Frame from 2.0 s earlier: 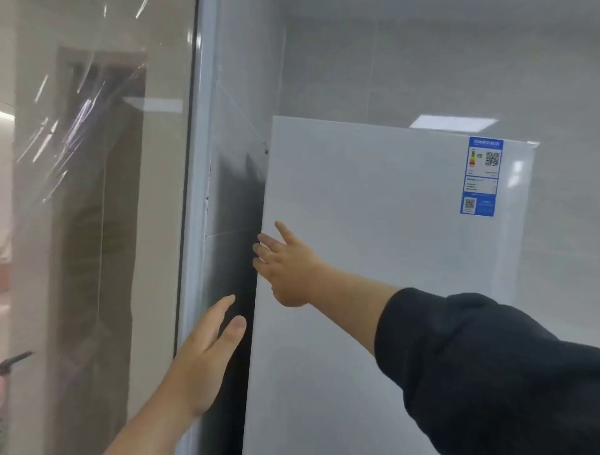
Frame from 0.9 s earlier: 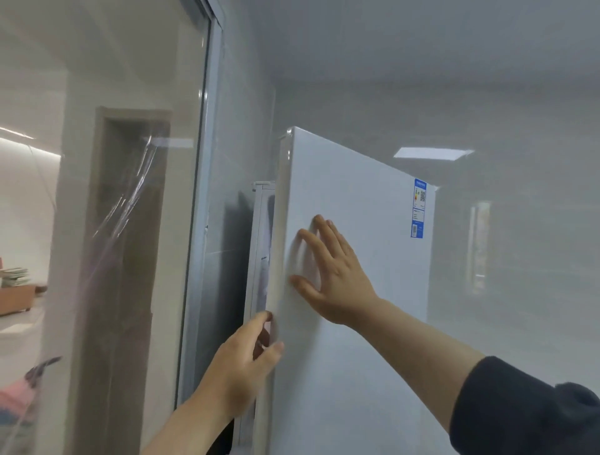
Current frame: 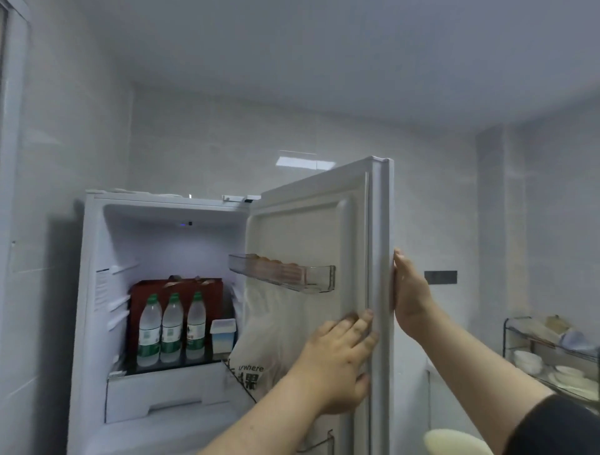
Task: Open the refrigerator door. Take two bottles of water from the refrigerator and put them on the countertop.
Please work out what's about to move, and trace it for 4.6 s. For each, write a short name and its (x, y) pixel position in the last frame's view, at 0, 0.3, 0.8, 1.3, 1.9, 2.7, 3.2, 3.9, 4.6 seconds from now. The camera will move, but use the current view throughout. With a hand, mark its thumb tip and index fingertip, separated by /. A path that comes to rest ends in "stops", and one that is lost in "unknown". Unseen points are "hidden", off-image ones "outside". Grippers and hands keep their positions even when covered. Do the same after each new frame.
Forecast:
white refrigerator door: (314, 324) (323, 324) (329, 314) stops
green-capped water bottle: (149, 332) (149, 332) (149, 332) (149, 332) (147, 328) (141, 318) (160, 299) (351, 384) outside
green-capped water bottle: (172, 329) (172, 329) (172, 329) (172, 329) (170, 327) (166, 315) (189, 294) (468, 421) hidden
left hand: (369, 375)/(376, 328) (386, 366)/(392, 323) (281, 328)/(283, 291) (107, 290)/(106, 271) (156, 323)/(142, 315) (150, 321)/(143, 313) (170, 306)/(164, 293) (374, 418)/(380, 359) outside
right hand: (395, 252)/(367, 253) (411, 251)/(383, 257) (283, 269)/(283, 245) (161, 284)/(169, 271) (166, 320)/(180, 312) (155, 317)/(170, 309) (177, 298)/(196, 288) (430, 431)/(479, 388) unknown

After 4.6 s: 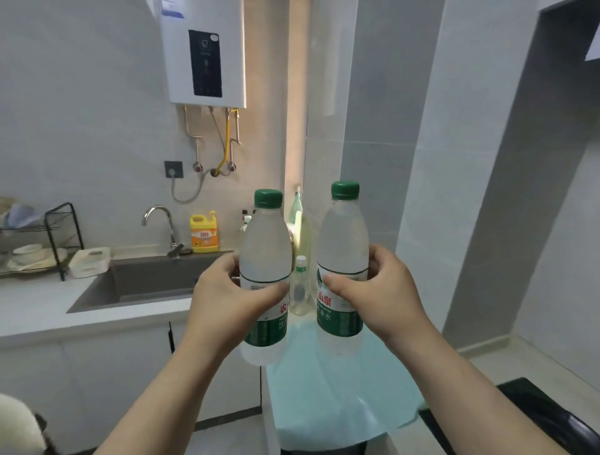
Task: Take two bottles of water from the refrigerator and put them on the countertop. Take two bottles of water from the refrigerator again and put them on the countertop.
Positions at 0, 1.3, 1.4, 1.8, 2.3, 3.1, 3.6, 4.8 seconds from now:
green-capped water bottle: (265, 279) (304, 316) stops
green-capped water bottle: (342, 269) (329, 315) stops
left hand: (287, 292)/(267, 263) (315, 325)/(301, 309) (315, 320)/(297, 303) (277, 282)/(257, 253) (73, 289)/(8, 210) unknown
right hand: (325, 281)/(340, 252) (321, 322)/(330, 307) (323, 316)/(333, 298) (315, 273)/(321, 251) (148, 242)/(143, 193) unknown

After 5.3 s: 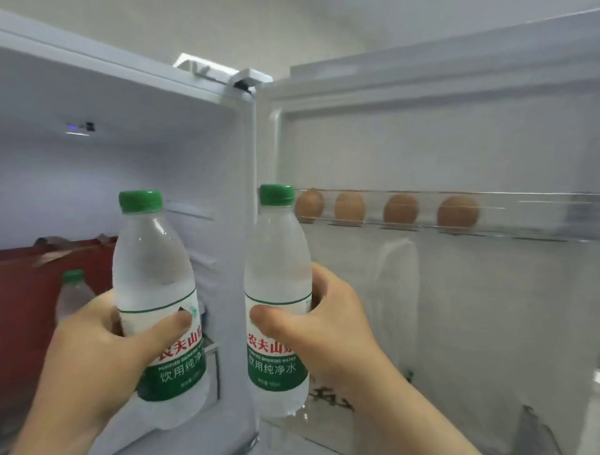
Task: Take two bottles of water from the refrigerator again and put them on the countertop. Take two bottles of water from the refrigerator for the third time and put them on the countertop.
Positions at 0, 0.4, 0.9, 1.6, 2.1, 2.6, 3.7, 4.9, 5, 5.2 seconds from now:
green-capped water bottle: (159, 310) outside hidden outside outside outside outside hidden hidden hidden
green-capped water bottle: (278, 300) hidden hidden hidden outside outside outside stops
left hand: (176, 328)/(160, 292) outside unknown

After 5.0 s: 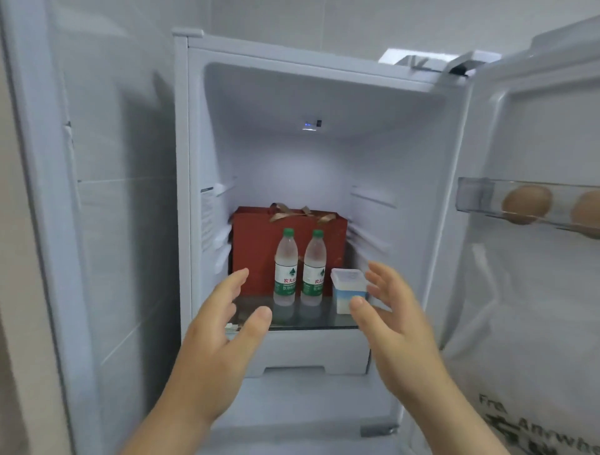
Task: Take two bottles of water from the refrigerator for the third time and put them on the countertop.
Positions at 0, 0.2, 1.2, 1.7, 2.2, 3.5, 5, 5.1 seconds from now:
green-capped water bottle: (286, 268) (286, 268) (283, 265) (314, 241) (529, 318) hidden hidden hidden
green-capped water bottle: (314, 268) (314, 268) (312, 265) (346, 245) outside hidden hidden hidden
left hand: (260, 314)/(249, 269) (282, 261)/(268, 231) (296, 268)/(283, 266) (326, 248)/(316, 240) outside/(565, 318) unknown
right hand: (352, 296)/(367, 263) (327, 255)/(341, 228) (301, 264)/(318, 263) (332, 241)/(350, 233) outside unknown

